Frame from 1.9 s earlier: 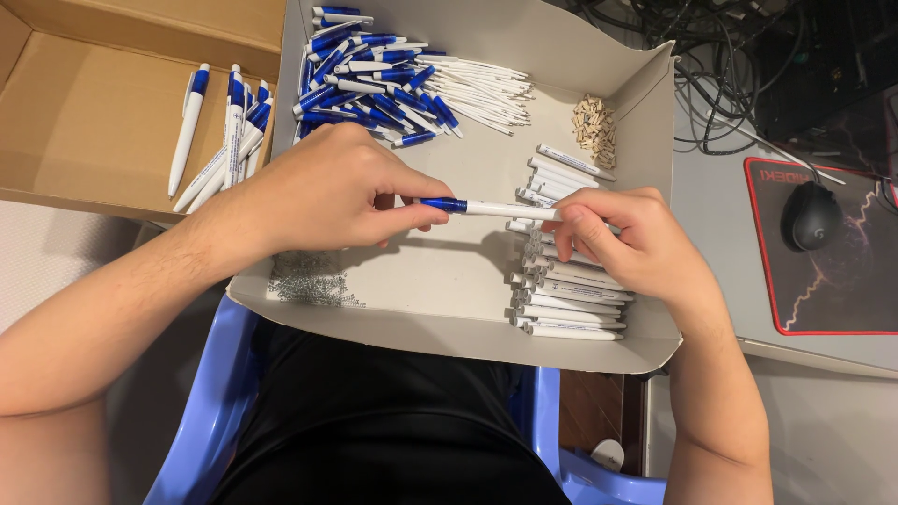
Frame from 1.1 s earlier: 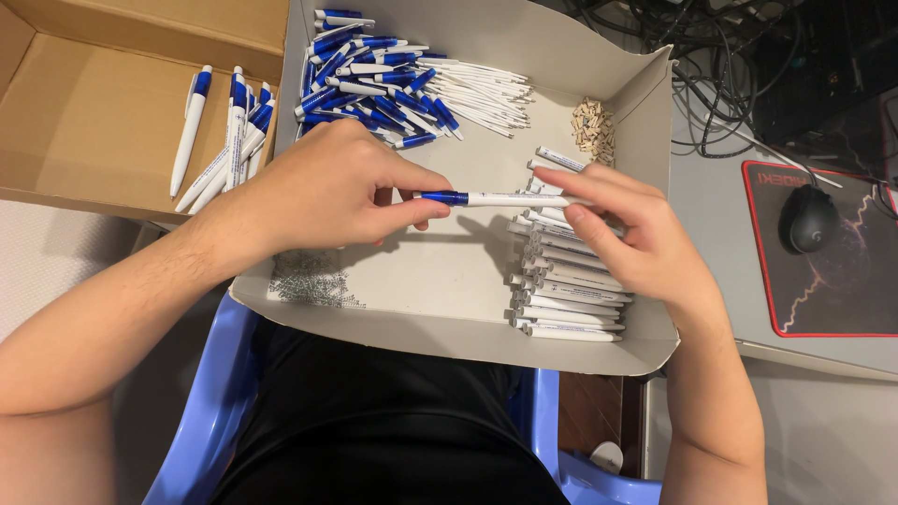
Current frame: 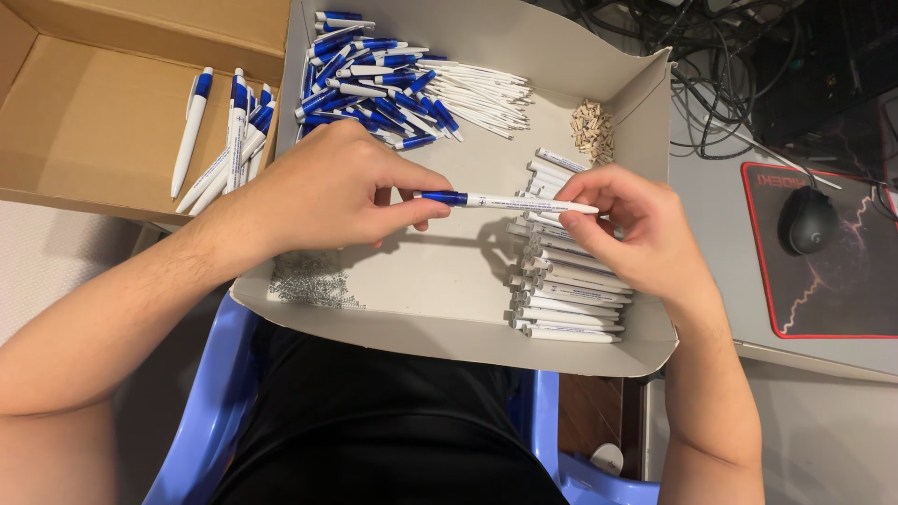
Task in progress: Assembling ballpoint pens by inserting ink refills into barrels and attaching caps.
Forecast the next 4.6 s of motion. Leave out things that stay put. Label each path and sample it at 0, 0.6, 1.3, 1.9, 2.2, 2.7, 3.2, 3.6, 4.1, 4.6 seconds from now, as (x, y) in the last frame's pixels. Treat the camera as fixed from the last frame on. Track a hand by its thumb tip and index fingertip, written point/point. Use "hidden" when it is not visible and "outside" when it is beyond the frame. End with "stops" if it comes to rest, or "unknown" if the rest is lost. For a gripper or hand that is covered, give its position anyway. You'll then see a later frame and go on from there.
white ballpoint pen with blue cap: (502, 202) (503, 208) (504, 206) (505, 214) (505, 217) (505, 222) stops
left hand: (443, 208)/(434, 228) (445, 211)/(438, 230) (445, 212)/(435, 234) (446, 220)/(452, 228) (446, 222)/(454, 230) (448, 227)/(445, 239) (446, 226)/(445, 241) (447, 223)/(442, 240) (446, 224)/(450, 234) (447, 229)/(450, 233)
right hand: (565, 215)/(563, 206) (574, 201)/(589, 246) (560, 218)/(558, 216) (557, 228)/(554, 220) (551, 229)/(554, 225) (562, 215)/(579, 256) (551, 228)/(550, 231) (546, 234)/(545, 219) (552, 230)/(544, 227) (554, 224)/(567, 257)

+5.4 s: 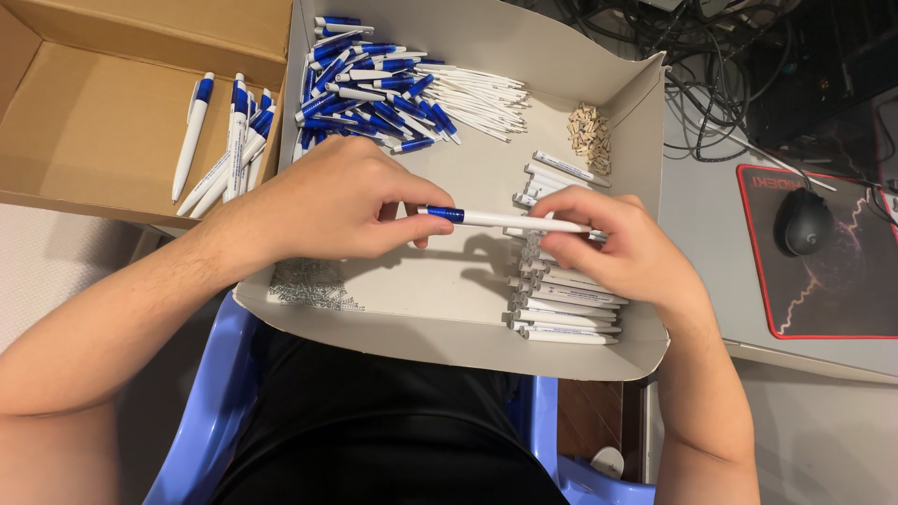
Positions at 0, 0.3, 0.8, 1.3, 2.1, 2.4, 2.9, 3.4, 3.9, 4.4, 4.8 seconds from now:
white ballpoint pen with blue cap: (501, 220) (501, 225) (500, 228) (497, 235) (158, 19) (172, 52) (200, 98) (212, 111) (231, 131) stops
left hand: (444, 225)/(447, 239) (446, 228)/(446, 236) (448, 233)/(439, 251) (451, 237)/(426, 252) outside outside (181, 48)/(185, 12) (210, 79)/(204, 24) (216, 44)/(213, 20) (460, 90)/(463, 96) (455, 114)/(459, 128)
right hand: (548, 231)/(537, 234) (545, 231)/(536, 250) (536, 240)/(533, 242) (544, 239)/(551, 271) (543, 247)/(531, 269) (540, 247)/(531, 271) (542, 246)/(531, 269) (540, 249)/(530, 270) (539, 250)/(534, 272) (537, 257)/(534, 273) (531, 255)/(539, 277)

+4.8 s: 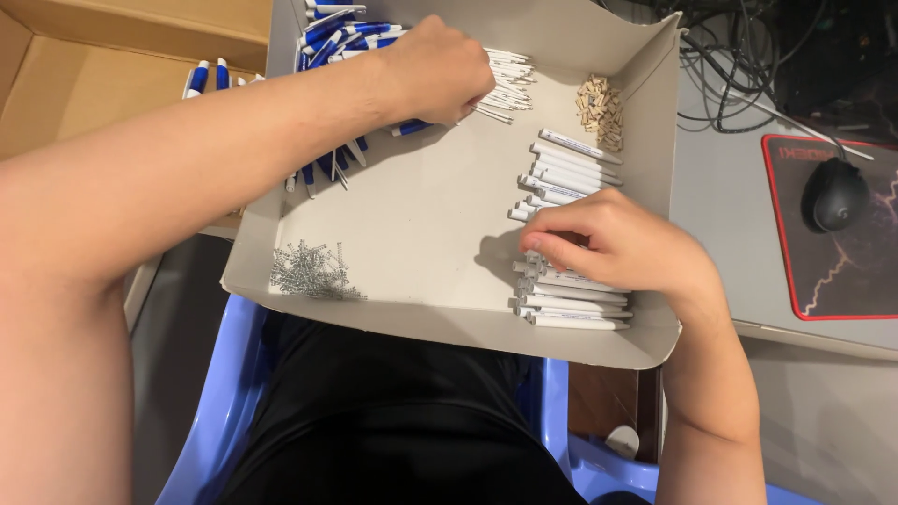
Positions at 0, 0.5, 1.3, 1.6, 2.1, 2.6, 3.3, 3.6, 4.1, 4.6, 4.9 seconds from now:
thin white ink refill: hidden (489, 122) (539, 209) (535, 211) (543, 224) (555, 234) (550, 237) (549, 236) (572, 229) (575, 223) (584, 212)
small tangled metal springs: hidden hidden hidden hidden hidden (379, 218) (362, 235) (417, 223) (541, 194) (535, 209) (542, 214)
left hand: (453, 92)/(458, 106) (465, 104)/(458, 103) (505, 213)/(498, 213) (360, 218)/(356, 235) (326, 239)/(327, 248) (365, 197)/(376, 218) (346, 205)/(339, 228) (410, 202)/(404, 213) (539, 205)/(528, 230) (525, 200)/(511, 235) (532, 214)/(535, 230)
right hand: (529, 240)/(539, 261) (531, 238)/(528, 257) (546, 208)/(510, 210) (553, 201)/(525, 218) (554, 200)/(543, 233) (547, 211)/(557, 244) (542, 217)/(549, 250) (550, 211)/(543, 249) (547, 225)/(534, 216) (551, 212)/(544, 225) (551, 208)/(550, 213)

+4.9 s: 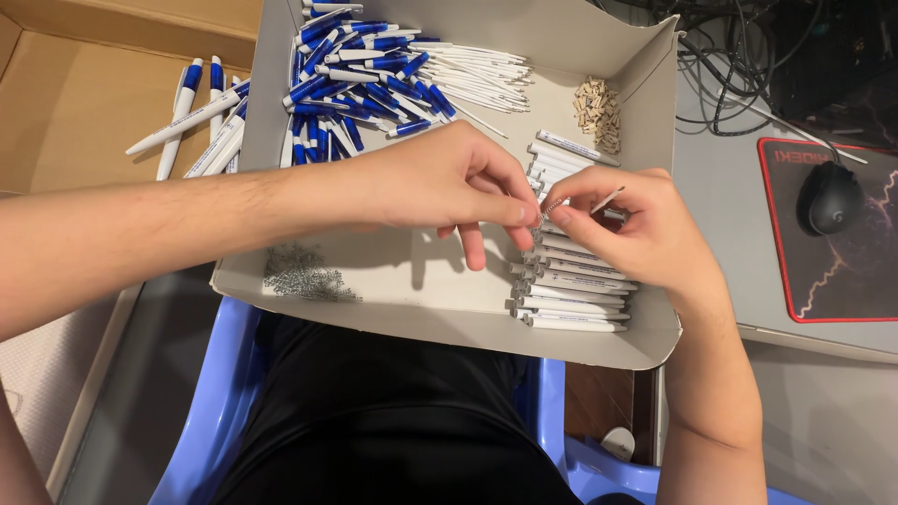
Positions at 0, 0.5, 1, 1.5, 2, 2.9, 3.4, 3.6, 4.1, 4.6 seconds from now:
thin white ink refill: (585, 216) (580, 233) (592, 220) (584, 237) (607, 216) (601, 214) (599, 215) (601, 217) (594, 219) (618, 220)
small tangled metal springs: (543, 217) (550, 229) (558, 212) (559, 219) (564, 212) (561, 202) (551, 199) (548, 207) (546, 209) (567, 211)
left hand: (533, 218)/(536, 234) (540, 235)/(543, 228) (544, 221)/(561, 204) (550, 214)/(565, 212) (562, 216)/(567, 204) (555, 200)/(549, 215) (550, 208)/(542, 214) (548, 214)/(538, 213) (539, 224)/(533, 210) (546, 220)/(556, 217)
right hand: (552, 212)/(551, 216) (558, 234)/(552, 255) (566, 208)/(546, 204) (560, 238)/(560, 254) (554, 225)/(570, 204) (553, 208)/(557, 208) (550, 223)/(562, 208) (543, 220)/(557, 213) (561, 208)/(558, 218) (583, 201)/(569, 215)

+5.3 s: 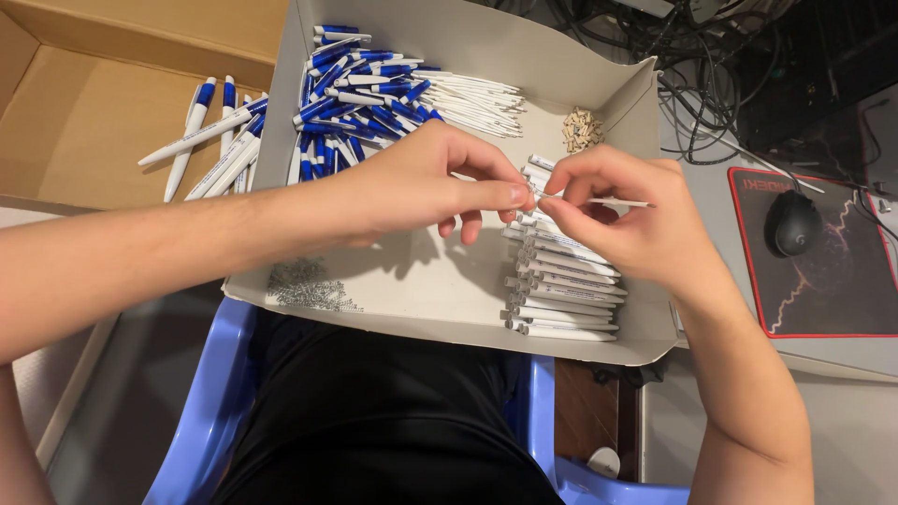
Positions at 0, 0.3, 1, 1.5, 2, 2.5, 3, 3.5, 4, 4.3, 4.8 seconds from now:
thin white ink refill: (600, 201) (595, 202) (562, 214) (569, 209) (556, 221) (561, 216) (561, 216) (567, 214) (572, 217) (566, 222) (564, 226)
small tangled metal springs: (536, 196) (531, 201) (504, 187) (508, 189) (504, 192) (509, 196) (504, 206) (502, 200) (503, 202) (498, 213) (489, 202)
left hand: (519, 198)/(528, 209) (516, 204)/(520, 192) (505, 194)/(485, 194) (505, 210)/(493, 200) (506, 204)/(502, 184) (503, 211)/(505, 193) (488, 200)/(505, 203) (496, 197)/(500, 194) (495, 196)/(498, 195) (495, 169)/(480, 196) (435, 133)/(450, 174)
right hand: (549, 197)/(547, 191) (544, 191)/(540, 199) (503, 212)/(516, 190) (515, 193)/(517, 201) (514, 202)/(507, 212) (520, 199)/(515, 212) (516, 201)/(507, 213) (515, 199)/(507, 202) (518, 204)/(507, 211) (514, 212)/(506, 229) (513, 216)/(506, 235)

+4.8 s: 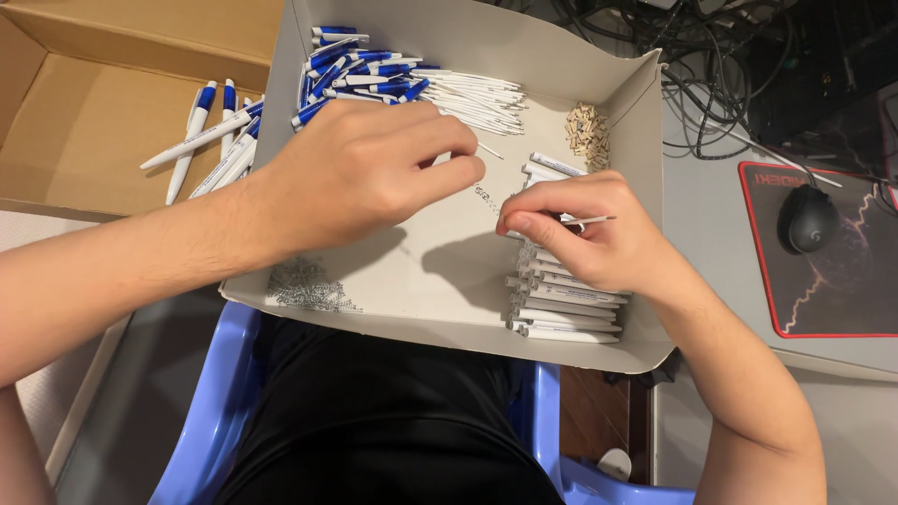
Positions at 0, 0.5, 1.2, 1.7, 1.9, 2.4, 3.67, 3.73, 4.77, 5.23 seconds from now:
thin white ink refill: (564, 223) (559, 209) (574, 192) (559, 209) (558, 216) (541, 255) (536, 259) (536, 261) (531, 211) (531, 198)
small tangled metal springs: (487, 199) (499, 193) (490, 181) (497, 198) (496, 185) (531, 212) (526, 237) (525, 241) hidden hidden
left hand: (431, 131)/(446, 172) (485, 186)/(480, 189) (480, 180)/(467, 184) (493, 201)/(491, 199) (488, 188)/(487, 185) (516, 194)/(515, 205) (517, 230)/(523, 239) (517, 234)/(522, 242) (407, 255)/(396, 243) unknown
right hand: (511, 214)/(505, 233) (513, 198)/(507, 194) (518, 176)/(508, 181) (506, 202)/(497, 216) (501, 209)/(489, 221) (485, 264)/(496, 291) (482, 279)/(482, 260) (482, 280)/(488, 263) (547, 171)/(512, 196) (531, 171)/(494, 197)

